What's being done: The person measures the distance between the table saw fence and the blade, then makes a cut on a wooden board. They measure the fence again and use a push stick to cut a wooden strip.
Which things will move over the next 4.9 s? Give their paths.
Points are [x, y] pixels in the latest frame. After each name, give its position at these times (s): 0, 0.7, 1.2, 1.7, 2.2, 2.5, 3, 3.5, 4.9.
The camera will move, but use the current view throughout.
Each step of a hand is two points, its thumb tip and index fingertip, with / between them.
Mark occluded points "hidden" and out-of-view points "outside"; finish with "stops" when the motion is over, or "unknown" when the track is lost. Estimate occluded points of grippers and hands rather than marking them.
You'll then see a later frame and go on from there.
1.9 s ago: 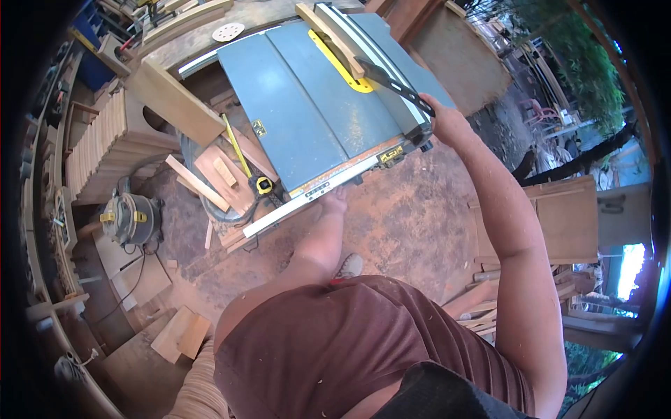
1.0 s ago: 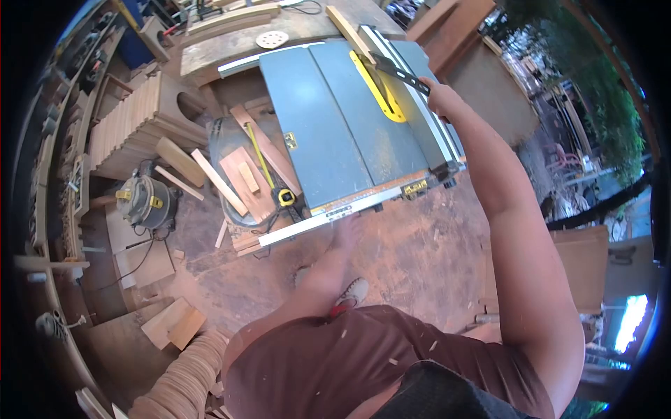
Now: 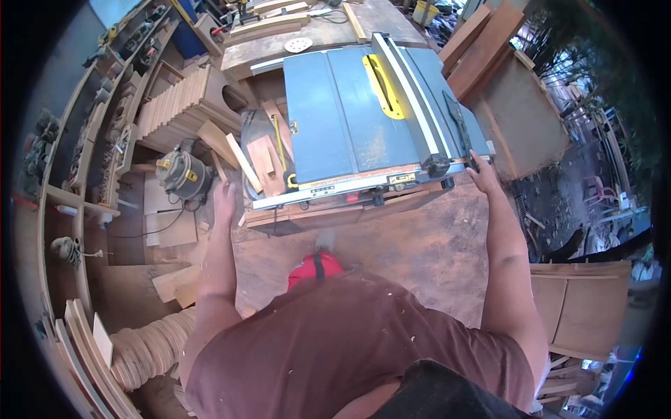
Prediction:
long pale wooden strip: [354, 22] [354, 22] [347, 15] outside [391, 116] [420, 174] [422, 204] [417, 214] [417, 158]

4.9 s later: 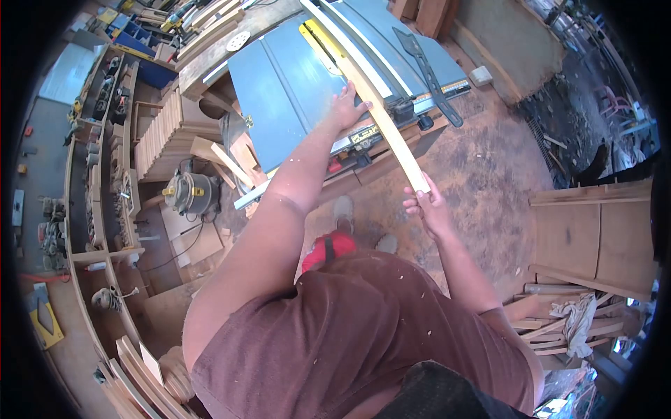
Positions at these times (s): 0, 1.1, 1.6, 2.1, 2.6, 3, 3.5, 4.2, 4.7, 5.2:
long pale wooden strip: [375, 107] [388, 162] [394, 138] [387, 127] [385, 122] [385, 122] [384, 122] [384, 120] [378, 113] [381, 118]
left hand: [371, 101]/[347, 78] [390, 151]/[396, 156] [371, 113]/[350, 99] [373, 107]/[352, 88] [369, 104]/[352, 84] [372, 104]/[356, 86] [376, 112]/[354, 89] [379, 119]/[353, 88] stops
right hand: [418, 188]/[421, 172] [424, 213]/[432, 183] [424, 193]/[420, 187] [419, 185]/[416, 175] [419, 185]/[416, 175] [419, 185]/[416, 176] [428, 183]/[415, 182] [324, 160]/[320, 156] [327, 164]/[322, 164] [446, 180]/[427, 172]

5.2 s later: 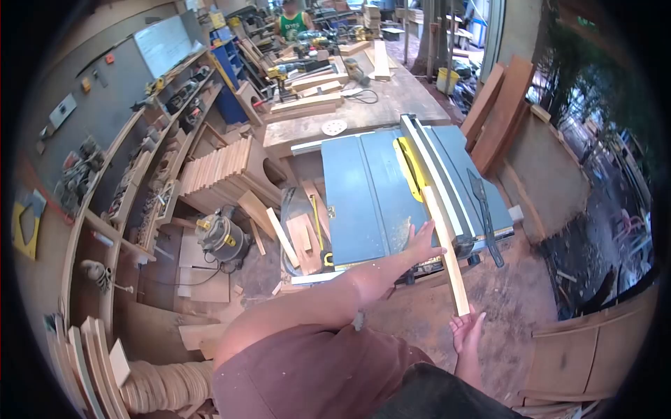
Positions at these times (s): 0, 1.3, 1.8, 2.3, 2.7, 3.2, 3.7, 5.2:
long pale wooden strip: [447, 249] [395, 270] [362, 240] [370, 245] [399, 257] [452, 270] [451, 264] [447, 249]
left hand: [444, 250]/[431, 218] [336, 317]/[335, 316] [267, 295]/[267, 294] [254, 257]/[261, 260] [232, 339]/[256, 354] [434, 251]/[422, 229] [446, 253]/[433, 224] [444, 246]/[431, 218]
right hand: [483, 308]/[468, 300] [423, 330]/[419, 325] [383, 290]/[380, 294] [394, 295]/[389, 298] [427, 317]/[421, 320] [468, 319]/[461, 322] [467, 319]/[461, 314] [378, 278]/[374, 274]

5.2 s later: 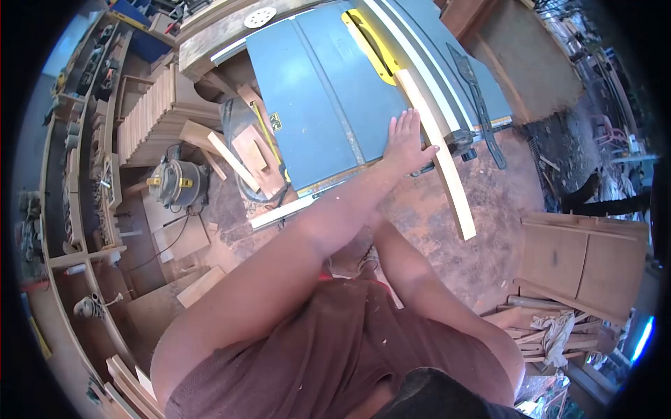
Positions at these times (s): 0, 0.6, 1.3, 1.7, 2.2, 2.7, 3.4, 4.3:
black plastic push stick: [476, 103] [476, 103] [476, 103] [476, 103] [476, 103] [476, 103] [475, 100] [470, 178]
long pale wooden strip: [439, 150] [439, 148] [431, 130] [427, 121] [423, 104] [416, 89] stops
left hand: [436, 145]/[413, 108] [432, 138]/[409, 102] [425, 121]/[402, 91] [430, 127]/[404, 95] [430, 131]/[405, 96] [432, 136]/[408, 101] [436, 153]/[413, 110] [428, 134]/[410, 101]
right hand: [354, 187]/[348, 181] [465, 224]/[465, 205] [457, 200]/[456, 187] [454, 186]/[450, 185] [448, 167]/[445, 169] [439, 149]/[440, 158] [480, 153]/[492, 151] [511, 252]/[510, 222]

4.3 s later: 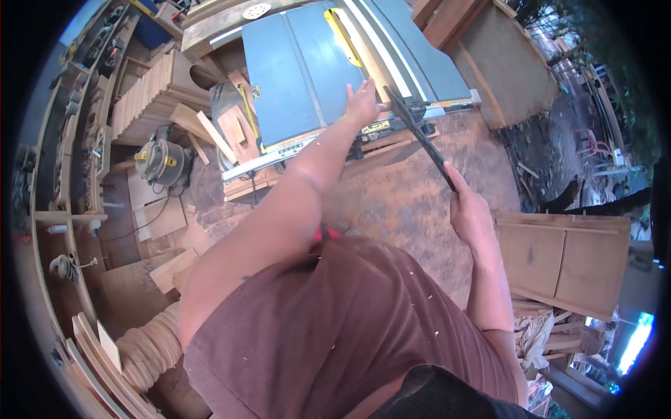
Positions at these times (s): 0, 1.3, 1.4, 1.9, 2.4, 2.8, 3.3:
black plastic push stick: [421, 138] [405, 95] [404, 93] [399, 78] [392, 64] [381, 48] outside
long pale wooden strip: [366, 54] [325, 35] [319, 31] [309, 24] [303, 17] [299, 9] outside
left hand: [385, 104]/[370, 76] [331, 171]/[334, 173] [315, 161]/[327, 167] [309, 156]/[331, 155] [307, 158]/[331, 155] [304, 159]/[329, 154] [250, 227]/[255, 230]
right hand: [459, 190]/[453, 158] [431, 131]/[423, 107] [426, 129]/[421, 103] [417, 108]/[411, 82] [406, 90]/[403, 67] [394, 69]/[388, 48] outside

